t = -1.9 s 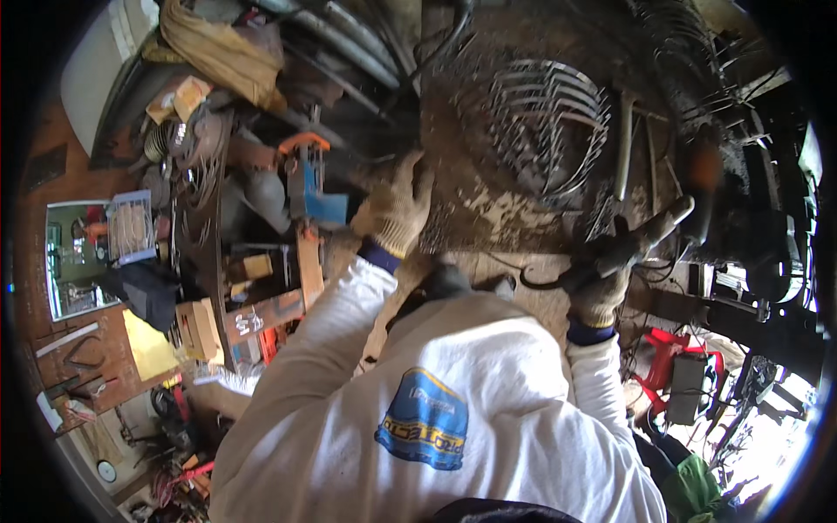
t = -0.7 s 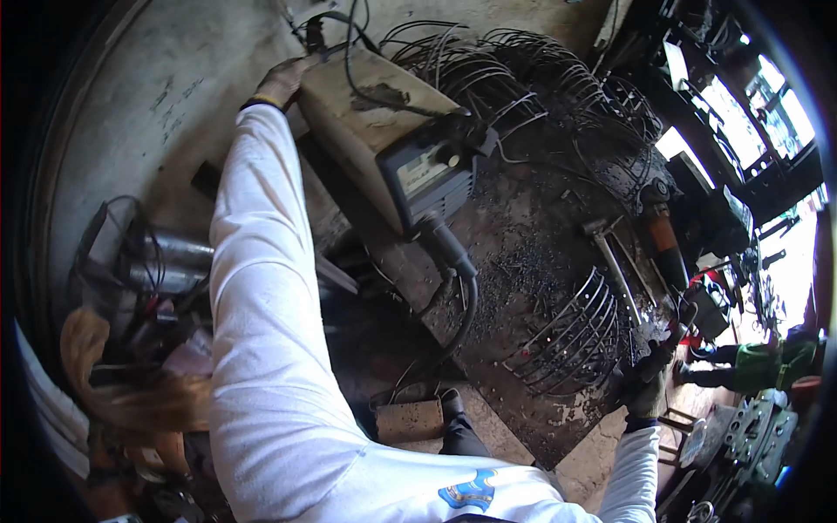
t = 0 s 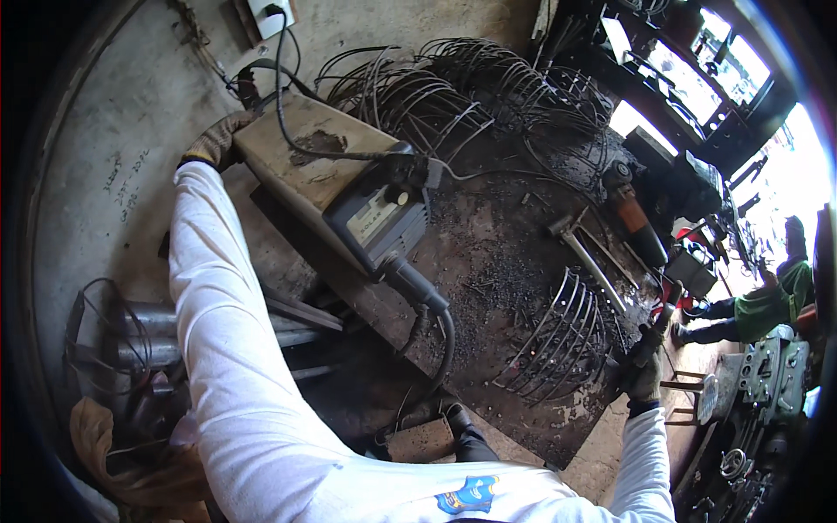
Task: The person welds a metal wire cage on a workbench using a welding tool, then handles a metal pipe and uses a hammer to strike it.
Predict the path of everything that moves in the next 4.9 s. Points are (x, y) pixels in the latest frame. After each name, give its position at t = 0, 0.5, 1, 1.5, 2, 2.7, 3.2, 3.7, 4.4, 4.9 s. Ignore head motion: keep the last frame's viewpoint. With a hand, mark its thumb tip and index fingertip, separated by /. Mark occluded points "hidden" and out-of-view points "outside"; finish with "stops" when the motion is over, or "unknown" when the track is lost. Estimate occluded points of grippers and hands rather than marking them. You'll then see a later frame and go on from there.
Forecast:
welding electrode holder: (650, 340) (648, 337) (646, 322) (675, 311) (696, 271) (662, 248) (637, 242) (636, 243) (638, 255) (635, 256)
left hand: (254, 127)/(262, 123) (200, 121)/(196, 123) (505, 396)/(485, 373) (537, 420)/(517, 418) (524, 400)/(498, 402) (525, 393)/(516, 390) stops
right hand: (647, 346)/(641, 329) (645, 343)/(638, 326) (640, 339)/(636, 321) (674, 333)/(666, 317) (698, 301)/(687, 288) (674, 272)/(650, 256) (659, 268)/(631, 243) (657, 266)/(629, 245) (661, 284)/(628, 255) (658, 288)/(627, 258)

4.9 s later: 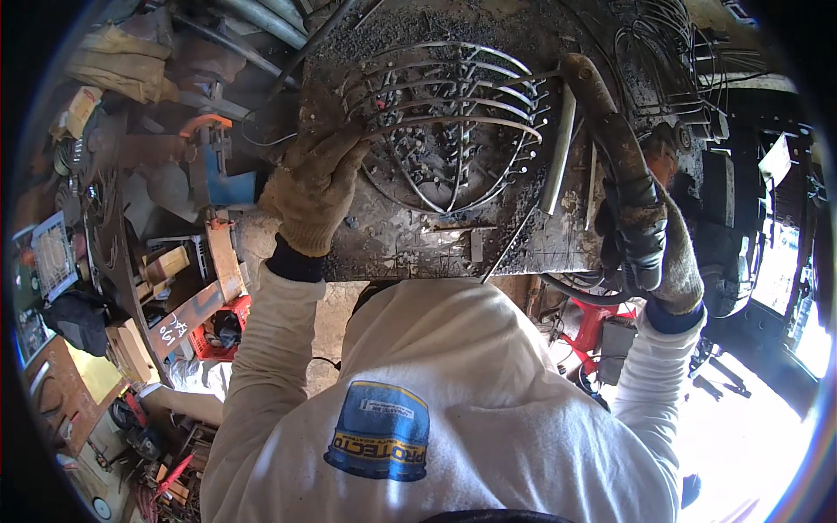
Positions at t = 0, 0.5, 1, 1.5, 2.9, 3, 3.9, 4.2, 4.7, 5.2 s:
welding electrode holder: (624, 163) (615, 163) (603, 148) (594, 148) (604, 108) (607, 119) (580, 141) (587, 150) (583, 125) (584, 133)
left hand: (360, 142)/(353, 129) (361, 143)/(354, 129) (361, 143)/(352, 131) (362, 143)/(354, 133) (357, 145)/(355, 132) (367, 146)/(364, 131) (362, 148)/(356, 133) (343, 166)/(351, 137) (363, 143)/(361, 130) (364, 141)/(356, 127)
right hand: (615, 227)/(613, 164) (614, 230)/(615, 154) (613, 188)/(596, 118) (612, 166)/(592, 123) (657, 155)/(621, 109) (648, 157)/(614, 117) (602, 158)/(578, 124) (619, 193)/(592, 146) (625, 165)/(593, 129) (617, 164)/(586, 118)

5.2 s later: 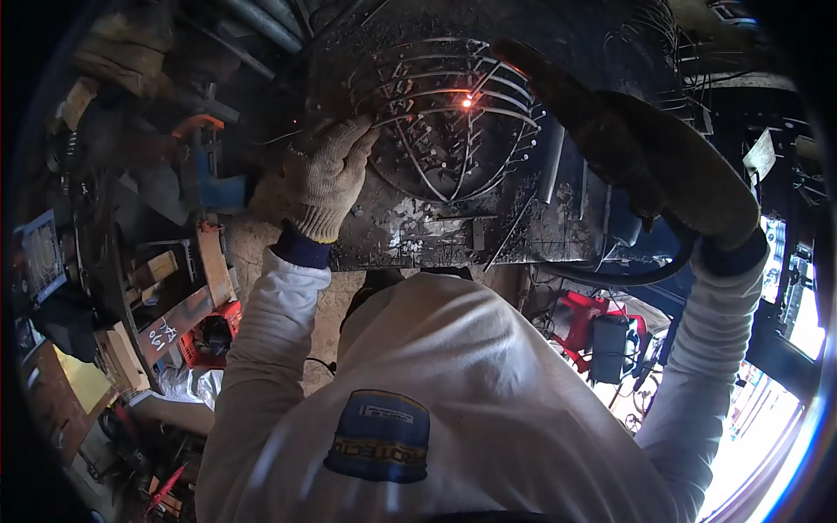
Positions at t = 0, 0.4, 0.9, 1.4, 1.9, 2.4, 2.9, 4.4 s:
left hand: (370, 132)/(363, 117) (370, 133)/(364, 121) (354, 140)/(356, 121) (377, 133)/(373, 117) (374, 134)/(371, 121) (370, 130)/(363, 120) (344, 149)/(356, 122) (358, 143)/(365, 117)
right hand: (613, 146)/(582, 108) (603, 142)/(579, 106) (643, 185)/(602, 127) (628, 142)/(592, 111) (606, 151)/(584, 106) (604, 138)/(581, 104) (616, 166)/(590, 131) (609, 167)/(573, 117)

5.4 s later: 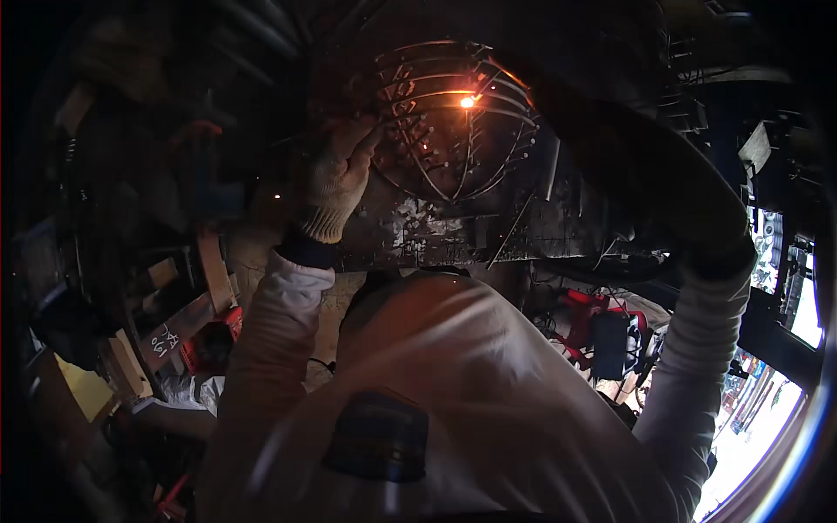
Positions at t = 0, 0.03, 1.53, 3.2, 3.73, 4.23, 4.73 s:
welding electrode holder: (569, 120) (568, 120) (565, 120) (567, 127) (559, 130) (611, 132) (659, 137)
right hand: (599, 154)/(569, 130) (596, 153)/(565, 129) (598, 139)/(560, 129) (599, 157)/(568, 118) (576, 157)/(552, 109) (613, 172)/(590, 129) (654, 176)/(640, 147)

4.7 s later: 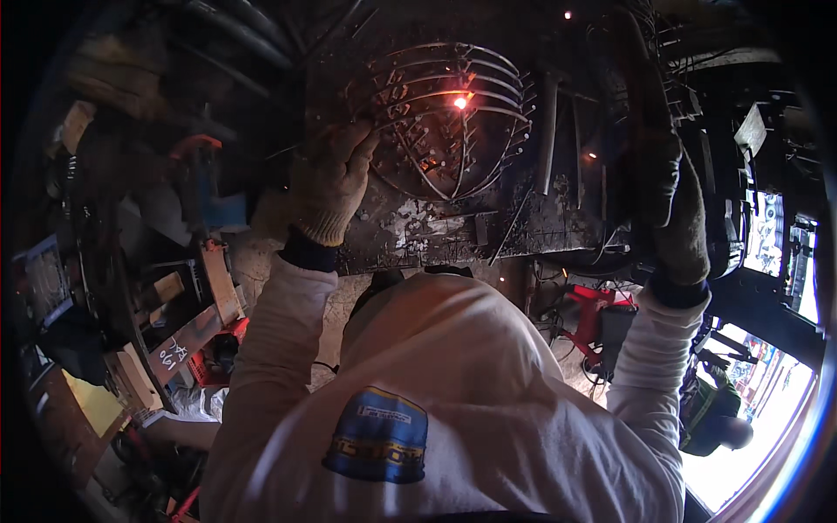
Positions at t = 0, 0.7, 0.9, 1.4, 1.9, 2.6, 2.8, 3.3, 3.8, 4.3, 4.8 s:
welding electrode holder: (651, 124) (690, 318) (689, 362) (715, 325) (708, 290) hidden hidden hidden hidden hidden hidden
left hand: (374, 139)/(367, 129) (360, 139)/(352, 121) (343, 131)/(332, 110) (296, 149)/(281, 131) (301, 199)/(285, 180) (330, 157)/(321, 136) (344, 150)/(336, 133) (350, 146)/(339, 135) (349, 150)/(342, 143) (349, 150)/(336, 148) (339, 157)/(336, 148)
right hand: (649, 163)/(633, 135) (684, 336)/(680, 308) (680, 375)/(685, 358) (719, 326)/(719, 327) (710, 270)/(713, 279) (650, 250)/(681, 257) (542, 180)/(564, 158) (528, 142)/(528, 118) (515, 137)/(512, 122) (514, 135)/(517, 135) (513, 138)/(519, 134)

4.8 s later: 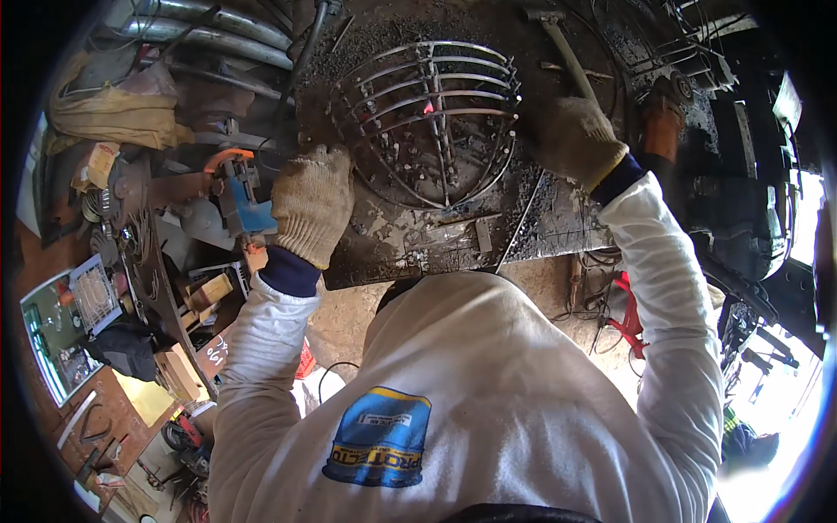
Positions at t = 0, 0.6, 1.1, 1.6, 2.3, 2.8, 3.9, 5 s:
welding electrode holder: hidden hidden hidden hidden (750, 297) (747, 339) (765, 231) (557, 136)
left hand: (340, 172)/(334, 164) (343, 169)/(333, 160) (333, 161)/(321, 152) (330, 156)/(318, 149) (350, 157)/(341, 155) (348, 160)/(339, 156) (355, 163)/(347, 158) (356, 162)/(348, 155)
right hand: (520, 130)/(529, 124) (512, 133)/(521, 126) (702, 286)/(714, 286) (694, 249)/(705, 253) (711, 263)/(723, 268) (732, 289)/(735, 294) (736, 260)/(767, 216) (592, 196)/(587, 104)

